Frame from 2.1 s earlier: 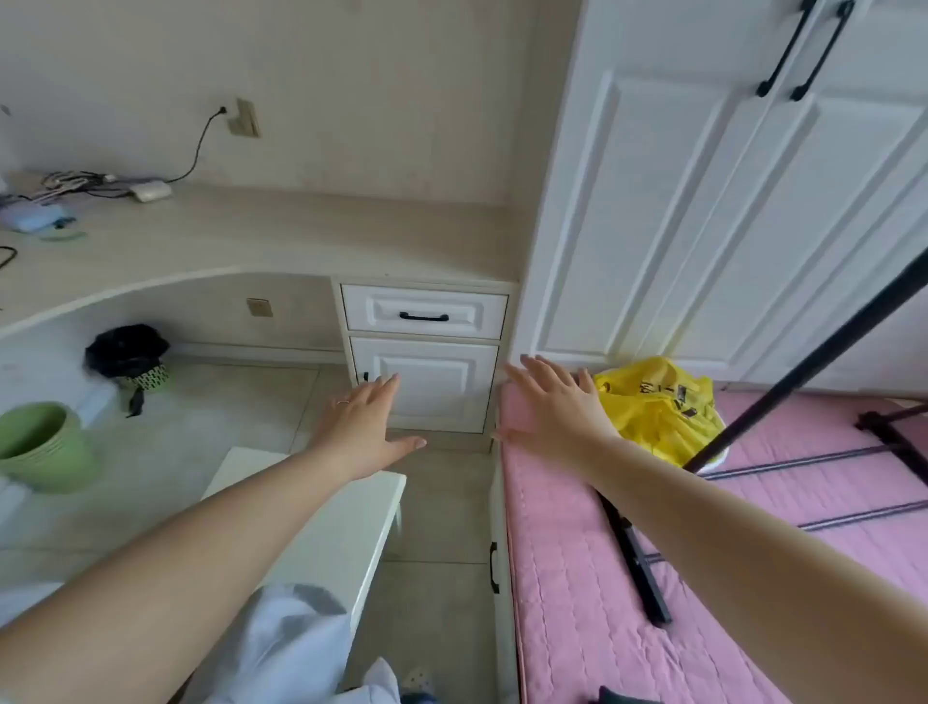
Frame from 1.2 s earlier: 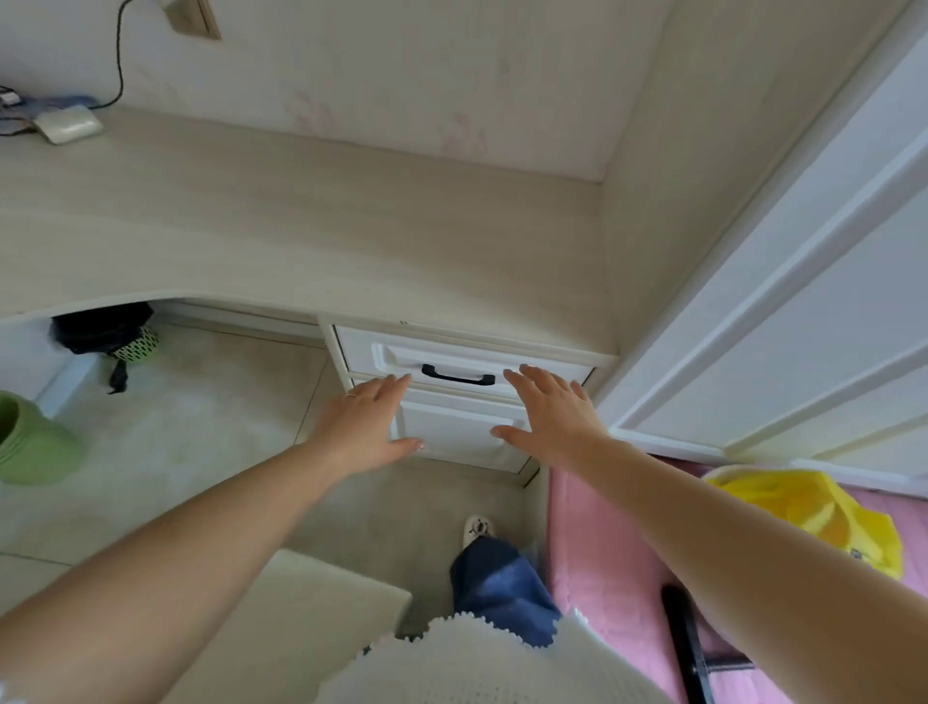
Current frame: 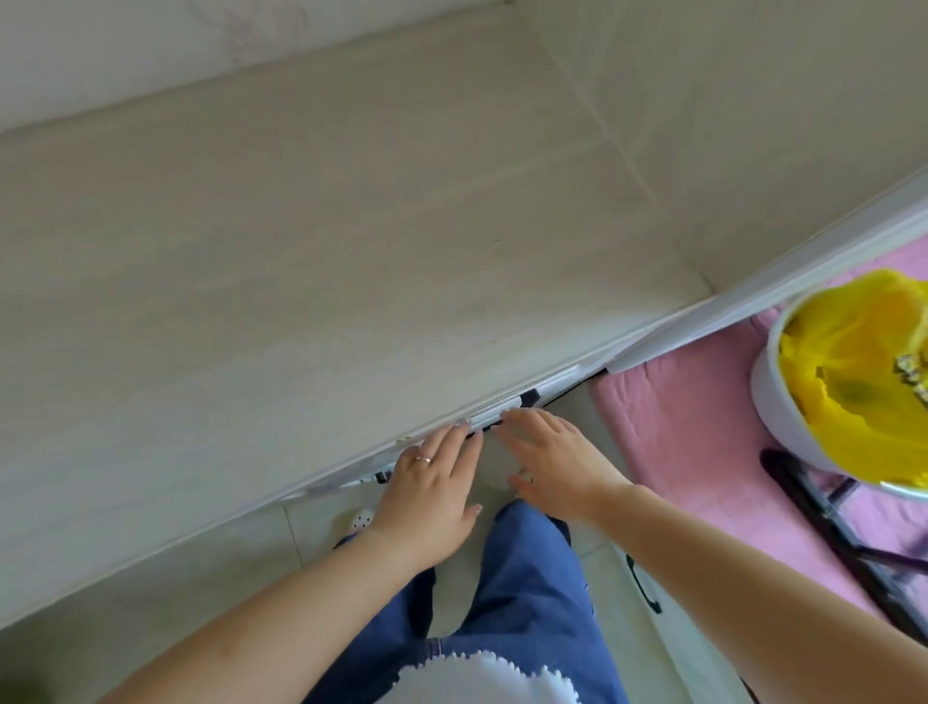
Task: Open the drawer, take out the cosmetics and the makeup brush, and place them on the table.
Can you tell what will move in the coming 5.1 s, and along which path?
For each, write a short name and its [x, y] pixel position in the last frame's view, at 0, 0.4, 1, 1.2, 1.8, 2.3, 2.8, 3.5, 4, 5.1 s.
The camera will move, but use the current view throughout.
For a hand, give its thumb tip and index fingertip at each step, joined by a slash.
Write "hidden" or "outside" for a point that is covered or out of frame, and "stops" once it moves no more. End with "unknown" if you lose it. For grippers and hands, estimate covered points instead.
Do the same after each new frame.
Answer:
white drawer with black handle: [486, 417] [472, 415] [492, 472] [506, 507] [532, 573] [532, 605] [527, 638] [534, 658] [526, 622] [526, 622]
light blue cosmetic bottle: hidden hidden outside outside outside outside outside outside outside [478, 640]
pink lip gloss tube: hidden hidden hidden outside outside outside outside outside outside [572, 621]
left hand: [481, 506]/[472, 432] [489, 483]/[477, 431] [507, 566]/[508, 504] [520, 606]/[525, 540] [553, 698]/[561, 630] [508, 660]/[522, 595] outside/[539, 660] [535, 703]/[537, 627] [507, 543]/[501, 498] [483, 534]/[474, 489]
right hand: [512, 486]/[496, 435] [497, 469]/[494, 418] [536, 542]/[531, 492] [556, 581]/[549, 527] [571, 634]/[579, 595] [562, 648]/[563, 566] [582, 681]/[583, 612] [611, 699]/[604, 613] [614, 517]/[628, 511] [568, 525]/[569, 484]

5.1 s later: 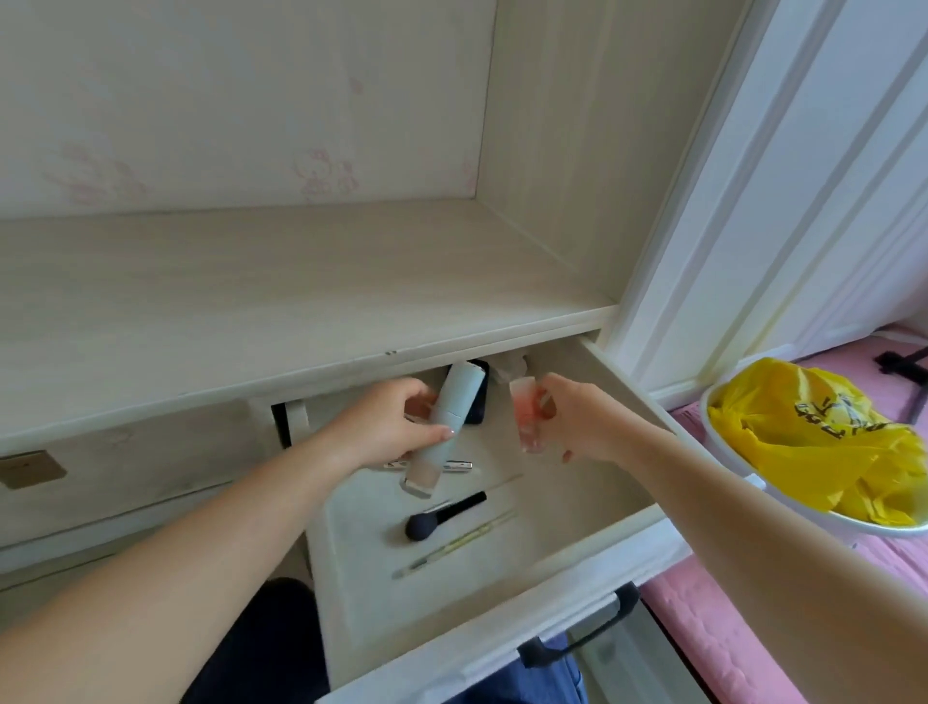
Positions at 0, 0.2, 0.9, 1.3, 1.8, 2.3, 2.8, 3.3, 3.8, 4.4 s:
light blue cosmetic bottle: [445, 425] [352, 364] outside outside outside outside outside stops
pink lip gloss tube: [526, 414] [454, 362] outside outside outside outside stops
left hand: [451, 432]/[444, 405] [371, 367]/[363, 336] outside outside outside outside outside [291, 300]/[279, 272] [433, 454]/[441, 440] [438, 502]/[436, 495]
right hand: [529, 442]/[526, 410] [461, 378]/[461, 344] outside outside outside outside [24, 214]/[9, 169] [375, 299]/[368, 266] [463, 421]/[451, 406] [452, 464]/[451, 460]

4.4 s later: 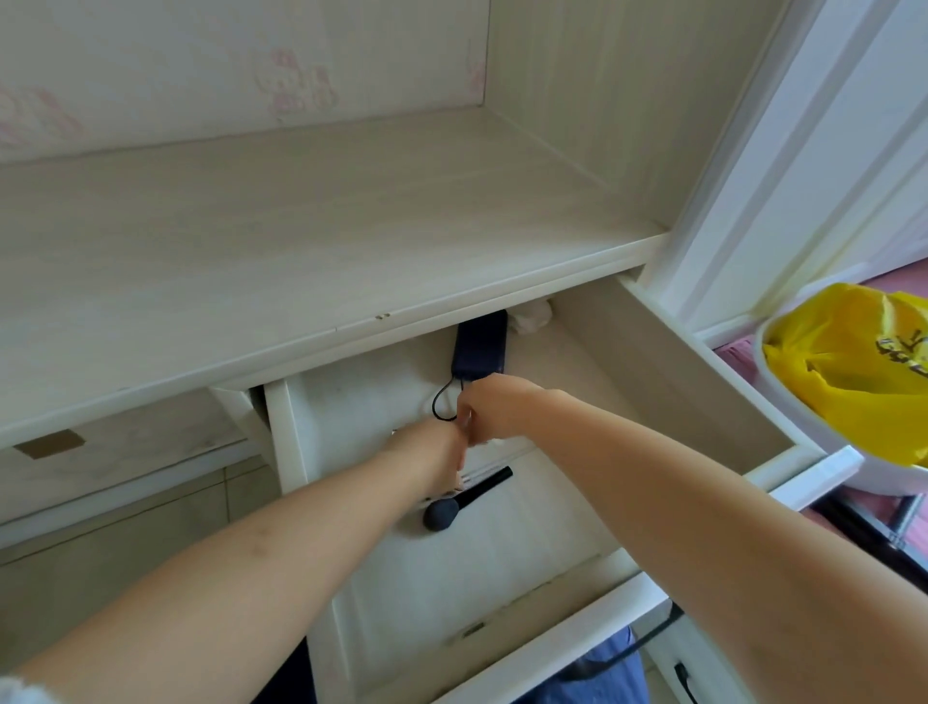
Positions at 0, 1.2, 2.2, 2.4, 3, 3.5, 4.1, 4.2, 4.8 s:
thin pale pink eye brush: [486, 467] [280, 360] outside outside outside outside stops
silver-white cosmetic pencil: hidden [366, 243] [31, 216] [29, 216] [23, 214] [10, 208] stops
left hand: [457, 477]/[454, 469] [226, 417]/[235, 411] outside outside outside outside [287, 259]/[287, 228] [368, 294]/[375, 262] [483, 487]/[482, 459]
right hand: [470, 434]/[470, 428] [375, 296]/[378, 287] outside/[28, 208] outside/[20, 201] outside/[14, 194] outside [332, 251]/[300, 214] [398, 275]/[372, 240] [516, 487]/[490, 478]

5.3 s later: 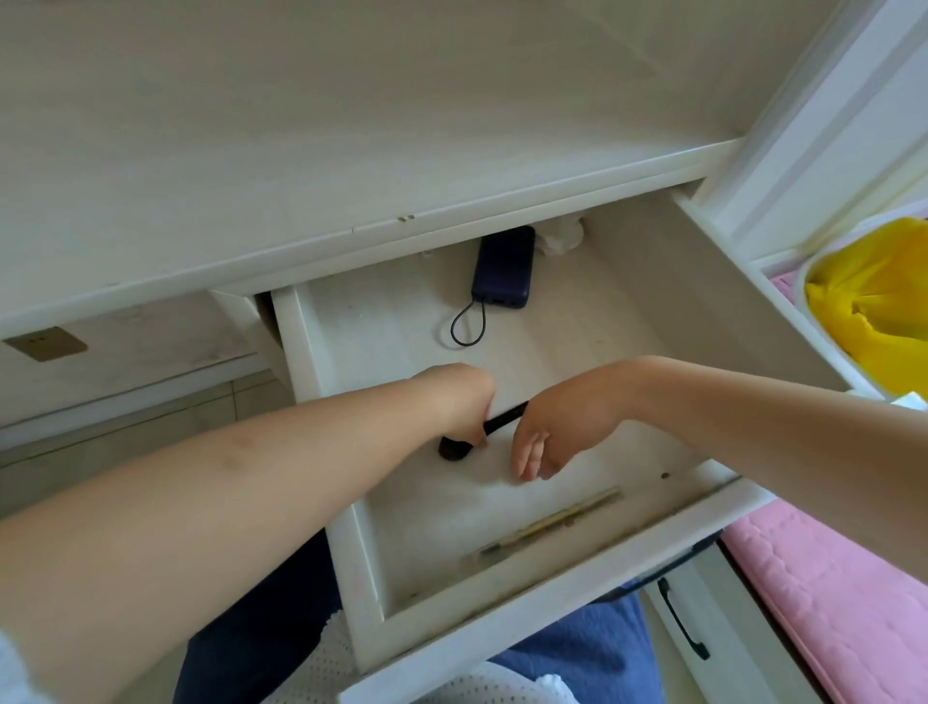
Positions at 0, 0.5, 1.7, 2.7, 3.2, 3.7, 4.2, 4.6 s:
black makeup brush: [480, 431] [473, 438] [255, 145] [10, 58] [50, 69] [48, 70] [39, 69] [39, 69]
thin yellowish makeup brush: [551, 523] [551, 523] [431, 225] [151, 80] [156, 86] [139, 75] [127, 63] [127, 63]
left hand: [486, 439]/[479, 420] [478, 445]/[464, 428] [268, 159]/[271, 152] [14, 50]/[22, 73] [36, 58]/[24, 66] [47, 26]/outside [109, 77]/[87, 82] [348, 228]/[335, 224]
right hand: [542, 470]/[513, 472] [569, 503]/[542, 505] [429, 238]/[398, 234] [98, 63]/[108, 50] [108, 63]/[107, 46] [80, 15]/[102, 13] [214, 51]/[216, 22] [426, 171]/[417, 132]

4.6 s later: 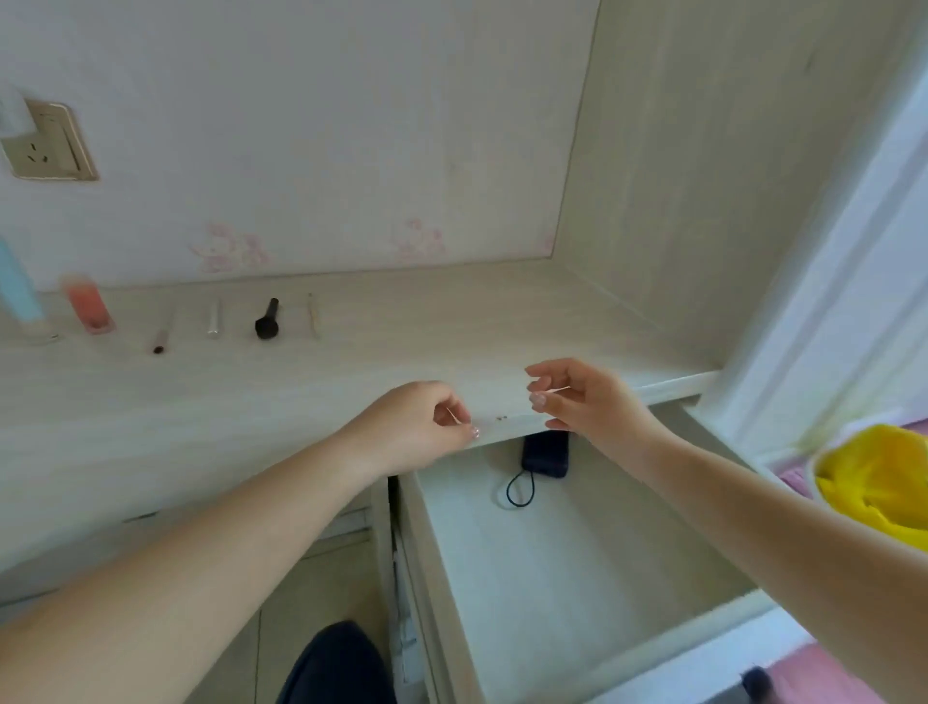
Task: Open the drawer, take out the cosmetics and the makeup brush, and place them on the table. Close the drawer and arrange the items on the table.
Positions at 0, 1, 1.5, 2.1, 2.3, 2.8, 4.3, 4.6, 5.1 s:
white drawer with black handle: [587, 573] [619, 576] [585, 525] [565, 488] [556, 475] [534, 474] stops
left hand: [482, 427]/[471, 423] outside/[657, 618] [566, 606]/[591, 513] [506, 507]/[487, 391] [485, 503]/[475, 383] [449, 494]/[454, 411] [356, 353]/[355, 334] [258, 296]/[262, 290] outside
right hand: [528, 394]/[527, 374] [649, 687]/[626, 617] [592, 583]/[576, 506] [536, 494]/[537, 393] [528, 480]/[538, 384] [529, 454]/[540, 390] [394, 344]/[399, 307] [309, 290]/[308, 261] outside

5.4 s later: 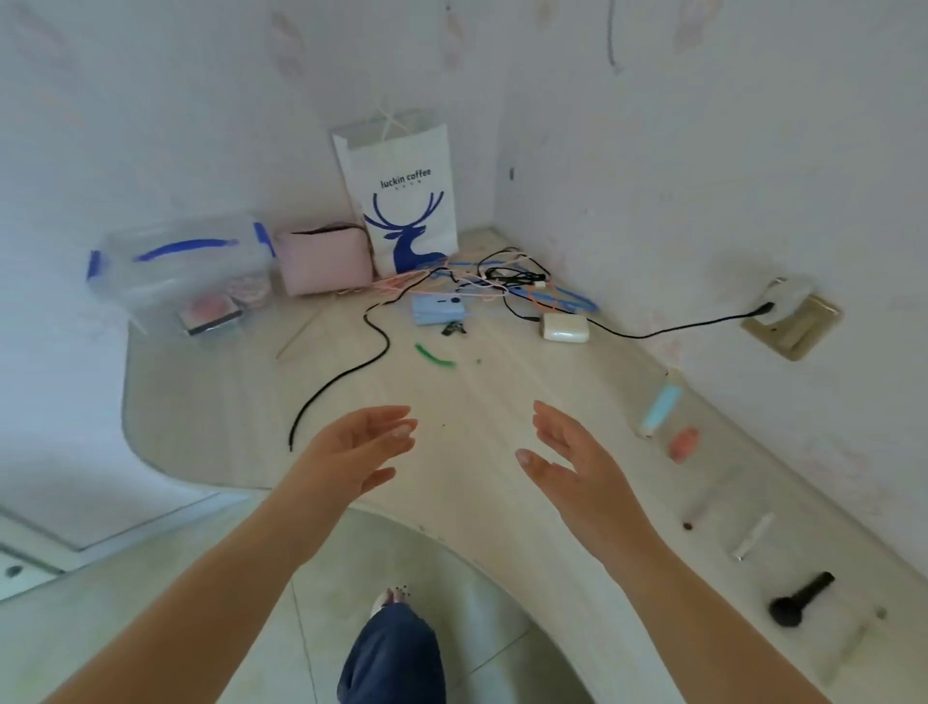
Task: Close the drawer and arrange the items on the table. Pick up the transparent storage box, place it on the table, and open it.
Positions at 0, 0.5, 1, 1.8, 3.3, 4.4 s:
transparent storage box with blue handle: [188, 279] [188, 279] [188, 279] [190, 271] [665, 541] outside
left hand: [407, 432]/[413, 412] [228, 302]/[234, 296] [125, 262]/[128, 259] [114, 276]/[118, 270] [558, 452]/[590, 443] outside
right hand: [516, 449]/[528, 397] [324, 307]/[331, 281] [255, 251]/[262, 237] [246, 261]/[244, 260] outside outside

